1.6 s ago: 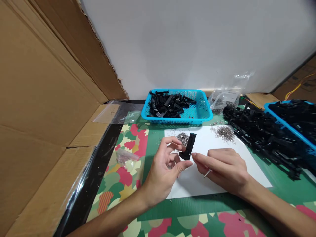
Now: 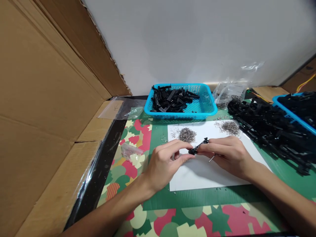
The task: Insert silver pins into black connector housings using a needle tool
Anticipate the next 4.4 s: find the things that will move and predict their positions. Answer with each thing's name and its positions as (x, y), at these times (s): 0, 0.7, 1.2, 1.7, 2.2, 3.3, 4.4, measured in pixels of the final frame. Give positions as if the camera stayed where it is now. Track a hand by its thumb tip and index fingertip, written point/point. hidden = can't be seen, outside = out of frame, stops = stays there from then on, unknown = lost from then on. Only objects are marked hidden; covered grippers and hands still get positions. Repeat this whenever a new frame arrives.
black connector housing: (198, 146) (201, 156) (202, 156) (200, 158) (200, 159) (194, 147) (191, 148)
thin metal needle tool: (211, 159) (203, 147) (209, 141) (205, 142) (204, 144) (229, 124) (223, 129)
left hand: (194, 155)/(194, 147) (193, 160)/(195, 160) (194, 159)/(195, 158) (196, 160)/(194, 161) (197, 161)/(196, 162) (192, 151)/(188, 149) (195, 154)/(190, 149)
right hand: (206, 148)/(198, 153) (200, 142)/(201, 154) (202, 148)/(202, 144) (200, 153)/(199, 153) (198, 154)/(200, 159) (223, 128)/(223, 131) (215, 137)/(220, 137)

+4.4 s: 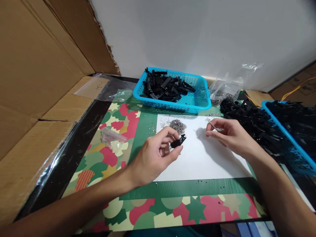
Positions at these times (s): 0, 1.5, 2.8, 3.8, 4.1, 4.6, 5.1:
black connector housing: (178, 142) (188, 153) (187, 149) (189, 149) (189, 150) (188, 149) (184, 146)
thin metal needle tool: (212, 126) (198, 144) hidden (202, 134) (203, 132) (201, 133) hidden
left hand: (181, 148)/(177, 142) (185, 160)/(186, 157) (185, 158)/(182, 153) (184, 160)/(181, 154) (185, 160)/(181, 155) (181, 157)/(181, 155) (174, 146)/(182, 149)
right hand: (203, 133)/(207, 134) (198, 146)/(189, 136) (213, 125)/(208, 133) (197, 138)/(197, 139) (197, 140)/(196, 141) (198, 142)/(195, 144) (194, 143)/(189, 143)

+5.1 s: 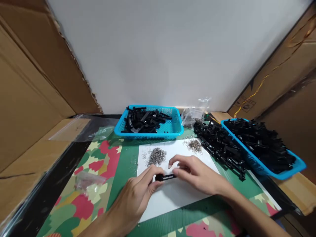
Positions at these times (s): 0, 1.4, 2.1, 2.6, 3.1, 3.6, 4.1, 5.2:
black connector housing: hidden hidden (161, 133) (160, 166) (164, 163) (157, 159) (158, 158) (160, 161)
left hand: (158, 179)/(165, 179) (149, 187)/(161, 190) (149, 166)/(152, 159) (153, 162)/(155, 161) (159, 170)/(162, 162) (153, 165)/(152, 164) (159, 170)/(158, 168) (158, 170)/(159, 175)
right hand: (175, 171)/(171, 172) (158, 122)/(159, 116) (168, 138)/(169, 137) (168, 173)/(166, 163) (171, 161)/(170, 159) (177, 163)/(176, 166) (167, 167)/(171, 169) (163, 171)/(162, 173)

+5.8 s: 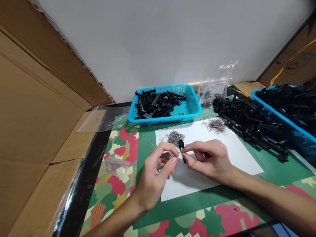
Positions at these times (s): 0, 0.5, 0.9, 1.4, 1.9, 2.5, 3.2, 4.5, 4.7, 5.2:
black connector housing: (182, 150) (196, 151) (191, 159) (189, 164) (183, 153) (170, 144) (180, 148) (182, 149) (183, 149) (188, 155)
thin metal needle tool: hidden (210, 123) (206, 127) (197, 135) (208, 136) (210, 153) (209, 172) (208, 178) (209, 180) (211, 169)
small silver pin: (180, 152) hidden hidden hidden (191, 151) (184, 152) (184, 158) hidden hidden hidden
left hand: (175, 155)/(176, 156) (181, 160)/(186, 151) (185, 164)/(185, 149) (183, 164)/(179, 161) (183, 157)/(179, 151) (181, 156)/(172, 138) (179, 160)/(178, 169) (182, 160)/(183, 165) (182, 160)/(186, 161) (181, 158)/(183, 175)
right hand: (185, 155)/(183, 158) (194, 129)/(197, 131) (191, 138)/(195, 137) (182, 150)/(189, 149) (190, 143)/(192, 147) (191, 153)/(188, 157) (192, 158)/(189, 166) (192, 162)/(185, 165) (193, 162)/(184, 164) (196, 156)/(186, 159)

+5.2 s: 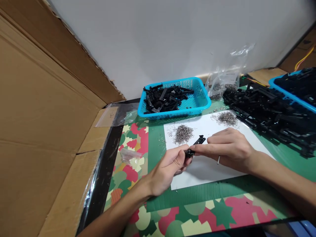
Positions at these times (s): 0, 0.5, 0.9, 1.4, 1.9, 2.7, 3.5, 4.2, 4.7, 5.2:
black connector housing: (196, 145) (190, 140) (191, 140) (188, 140) (191, 141) (194, 146) (196, 153) (193, 153) (192, 155) (193, 156)
thin metal needle tool: (219, 159) (220, 161) (221, 166) (224, 168) (222, 164) (217, 149) (204, 133) (205, 136) (198, 141) (198, 144)
left hand: (188, 148)/(190, 165) (185, 147)/(189, 161) (189, 151)/(188, 163) (189, 153)/(190, 158) (187, 152)/(188, 164) (192, 155)/(188, 149) (193, 158)/(194, 155) (191, 156)/(192, 155) (191, 157)/(194, 157) (190, 157)/(193, 158)
right hand: (203, 147)/(193, 150) (198, 150)/(192, 149) (201, 150)/(195, 155) (203, 151)/(195, 154) (205, 148)/(193, 153) (204, 145)/(196, 152) (203, 123)/(203, 140) (197, 143)/(199, 150) (191, 147)/(195, 153) (192, 148)/(195, 156)

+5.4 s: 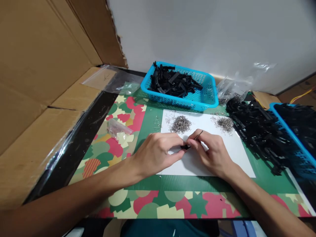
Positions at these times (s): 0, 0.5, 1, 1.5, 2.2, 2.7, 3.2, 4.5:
black connector housing: (186, 147) (187, 129) (187, 136) (189, 142) stops
thin metal needle tool: (197, 136) (204, 128) (209, 121) (203, 125) (205, 130) (206, 129) (202, 127) hidden
left hand: (183, 148)/(185, 149) (182, 134)/(177, 130) (184, 144)/(188, 137) (185, 152)/(191, 144) (186, 150)/(191, 146) (188, 150)/(192, 147) (187, 150)/(191, 147) (183, 146)/(190, 142)
right hand: (190, 140)/(189, 148) (209, 123)/(209, 131) (201, 132)/(202, 136) (190, 137)/(195, 141) (192, 138)/(192, 138) (191, 138)/(192, 138) (191, 134)/(197, 141) (218, 115)/(202, 121)

